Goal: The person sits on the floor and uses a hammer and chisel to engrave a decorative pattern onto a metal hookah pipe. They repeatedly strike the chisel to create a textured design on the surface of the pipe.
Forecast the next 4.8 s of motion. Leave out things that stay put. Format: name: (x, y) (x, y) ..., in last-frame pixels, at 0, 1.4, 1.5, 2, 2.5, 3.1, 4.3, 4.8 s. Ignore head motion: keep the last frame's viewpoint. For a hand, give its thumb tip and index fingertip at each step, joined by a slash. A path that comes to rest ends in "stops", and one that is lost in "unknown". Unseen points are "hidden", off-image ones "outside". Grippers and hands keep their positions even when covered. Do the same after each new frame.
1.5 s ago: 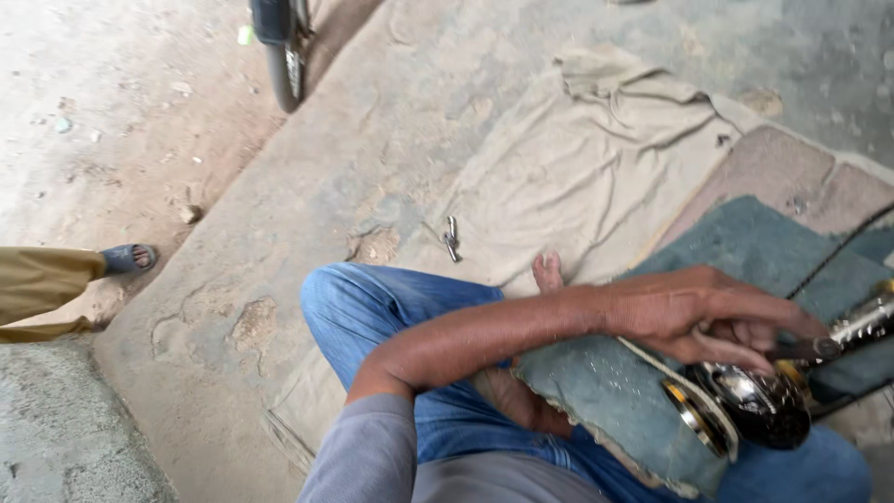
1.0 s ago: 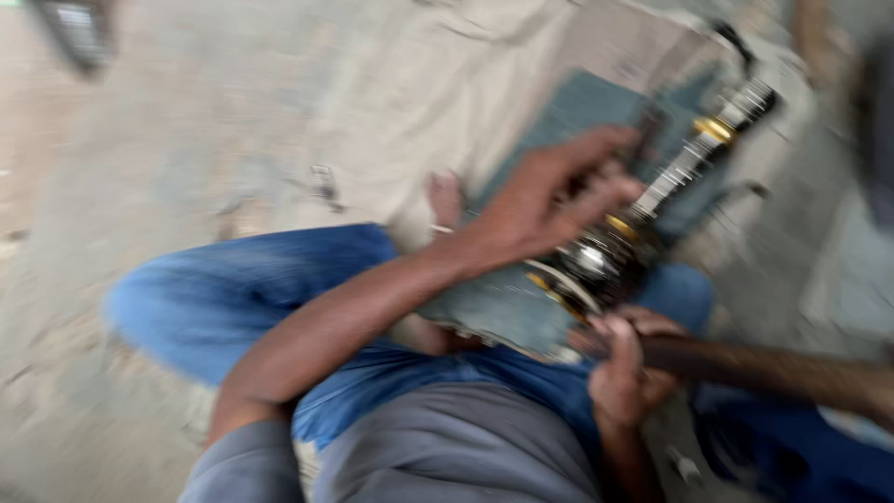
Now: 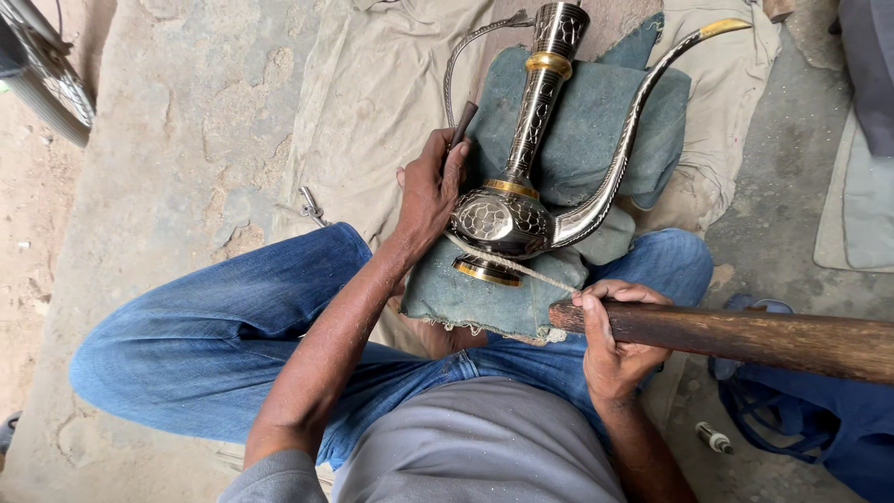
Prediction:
small dark metal chisel: (460, 130) (602, 264) (603, 264) (604, 270) (608, 271) (613, 270) (614, 250) (612, 239)
wooden stick mallet: (726, 335) (690, 362) (722, 372) (695, 379) (701, 367) (797, 406) (819, 391) (761, 343)
left hand: (478, 126)/(476, 122) (575, 277)/(650, 264) (564, 272)/(633, 263) (571, 273)/(640, 271) (564, 271)/(638, 263) (567, 267)/(637, 264) (574, 261)/(615, 250) (571, 257)/(625, 240)
right hand: (590, 297)/(624, 292) (607, 397)/(636, 375) (621, 397)/(656, 379) (649, 412)/(684, 403) (646, 397)/(669, 396) (663, 396)/(686, 395) (687, 389)/(718, 380) (704, 380)/(734, 377)

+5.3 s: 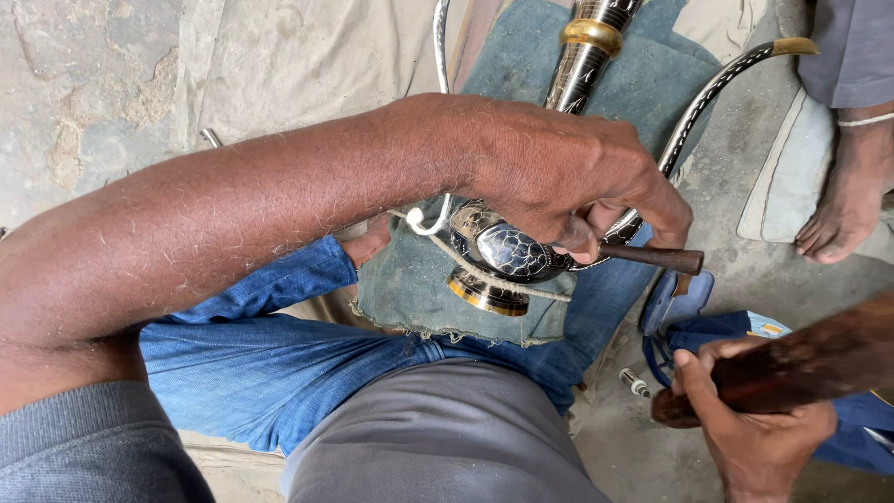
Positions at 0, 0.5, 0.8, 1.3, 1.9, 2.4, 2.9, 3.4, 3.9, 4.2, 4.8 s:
small dark metal chisel: (637, 254) (634, 246) (635, 234) (629, 227) (626, 213) (620, 203) (610, 194) (598, 187) (602, 106) (592, 99) (629, 73)
wooden stick mallet: (782, 372) (740, 308) (789, 351) (743, 286) (746, 269) (814, 281) (798, 223) (740, 226) (701, 210) (747, 183) (748, 93)
left hand: (588, 273)/(659, 261) (585, 257)/(650, 249) (584, 255)/(648, 236) (579, 248)/(661, 228) (578, 240)/(653, 205) (573, 233)/(665, 184) (573, 226)/(650, 182) (563, 215)/(636, 170) (573, 151)/(619, 93) (562, 152)/(610, 81) (603, 117)/(674, 58)
right hand: (682, 358)/(709, 358) (690, 346)/(716, 351) (685, 340)/(708, 343) (697, 329)/(721, 331) (710, 325)/(735, 320) (713, 318)/(736, 306) (719, 301)/(742, 292) (734, 286)/(757, 281) (672, 292)/(688, 273) (665, 258)/(701, 230) (758, 164)/(782, 141)

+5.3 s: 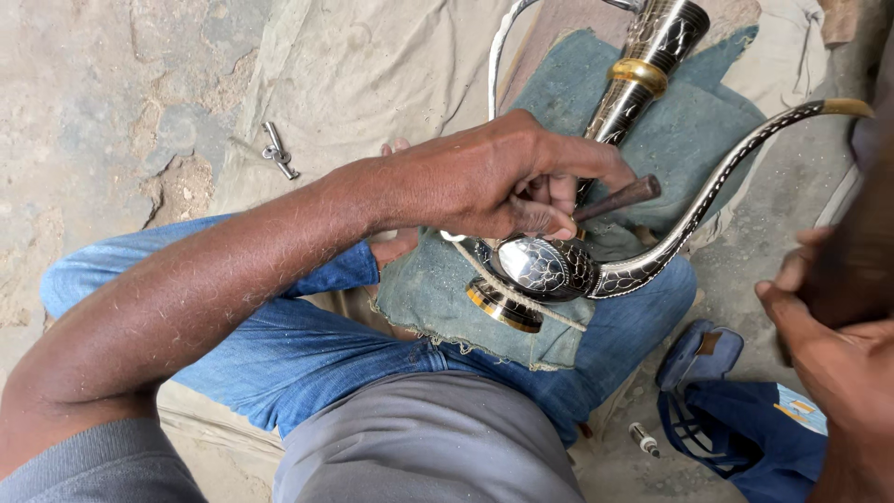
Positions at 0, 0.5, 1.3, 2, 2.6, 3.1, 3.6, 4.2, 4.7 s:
small dark metal chisel: (612, 201) (598, 207) (589, 209) (560, 223) (533, 209) (508, 200) (498, 208) (483, 211) (469, 213)
wooden stick mallet: (852, 251) (820, 249) (834, 253) (716, 212) (770, 168) (691, 168) (788, 138) (671, 175) (657, 141)
left hand: (576, 239)/(643, 184) (566, 247)/(617, 182) (554, 250)/(600, 184) (533, 260)/(582, 193) (512, 253)/(541, 192) (492, 249)/(511, 192) (481, 254)/(498, 191) (469, 256)/(487, 193) (458, 259)/(469, 201)
right hand: (768, 286)/(790, 255) (773, 299)/(781, 283) (762, 287)/(784, 259) (749, 287)/(764, 253) (747, 276)/(754, 245) (741, 259)/(748, 242) (736, 246)/(746, 244) (728, 233)/(737, 239) (704, 231)/(710, 210)

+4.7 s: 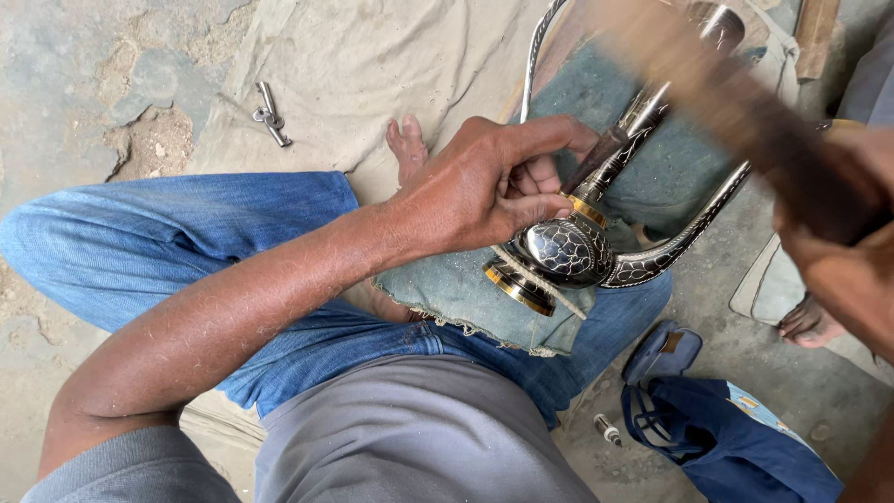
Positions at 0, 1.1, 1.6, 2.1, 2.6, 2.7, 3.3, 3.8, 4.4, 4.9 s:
small dark metal chisel: (591, 162) (556, 165) (557, 155) (537, 174) (647, 256) (651, 273) (647, 289) (647, 284) (490, 359) (559, 130)
wooden stick mallet: (740, 119) (851, 133) (779, 153) (729, 167) (789, 389) (775, 411) (777, 421) (662, 326) (607, 336) (610, 335)
left hand: (566, 211)/(597, 148) (545, 214)/(560, 144) (545, 206)/(556, 137) (540, 219)/(549, 146) (613, 280)/(661, 251) (618, 290)/(676, 262) (621, 299)/(688, 278) (613, 308)/(658, 268) (494, 390)/(493, 367) (582, 167)/(571, 140)
right hand: (778, 207)/(783, 189) (759, 210)/(784, 198) (775, 194)/(809, 187) (785, 254)/(815, 263) (710, 376)/(751, 366) (694, 383)/(734, 374) (694, 388)/(717, 388) (612, 354)/(632, 344) (576, 328)/(584, 320) (576, 331)/(584, 325)

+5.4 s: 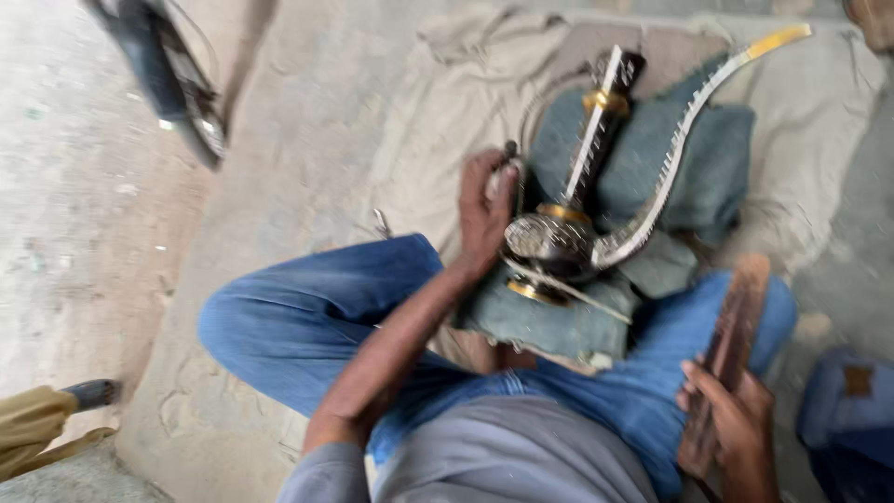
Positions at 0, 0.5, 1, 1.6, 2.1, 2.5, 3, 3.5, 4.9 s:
small dark metal chisel: (507, 154) (626, 247) (641, 258) (628, 279) (629, 305) (634, 265) (637, 278) (635, 287) (596, 260)
wooden stick mallet: (724, 363) (809, 328) (836, 294) (792, 312) (844, 431) (859, 397) (859, 352) (747, 343) (740, 292)
left hand: (519, 148)/(513, 129) (603, 264)/(630, 231) (615, 263)/(665, 238) (586, 301)/(640, 265) (583, 301)/(638, 292) (611, 271)/(651, 258) (603, 264)/(661, 263) (593, 269)/(651, 268) (590, 276)/(611, 241)
right hand: (677, 351)/(690, 343) (708, 384)/(742, 362) (709, 364)/(733, 353) (741, 365)/(771, 338) (729, 378)/(759, 383) (736, 376)/(769, 383) (737, 372)/(770, 361) (743, 382)/(771, 369) (811, 347)/(826, 318)

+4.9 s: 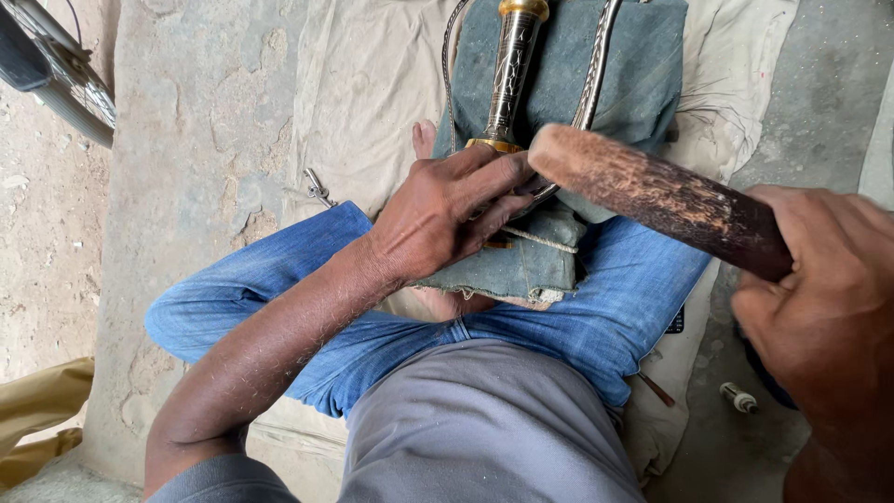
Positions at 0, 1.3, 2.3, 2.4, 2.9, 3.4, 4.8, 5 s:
small dark metal chisel: (522, 186) (490, 154) (522, 183) (509, 188) (526, 221) (520, 169) (517, 200) (519, 190)
wooden stick mallet: (668, 200) (771, 203) (781, 158) (669, 214) (853, 308) (714, 238) (771, 246) (844, 292)
left hand: (518, 205)/(535, 163) (486, 184)/(495, 126) (500, 206)/(524, 164) (500, 206)/(523, 167) (486, 221)/(529, 200) (506, 193)/(524, 158) (485, 204)/(531, 180) (488, 207)/(521, 182)
right hand: (735, 246)/(748, 214) (694, 256)/(741, 206) (688, 258)/(721, 238) (695, 265)/(726, 246) (715, 278)/(754, 272) (638, 313)/(672, 286) (725, 262)/(750, 258) (720, 260)/(758, 251)

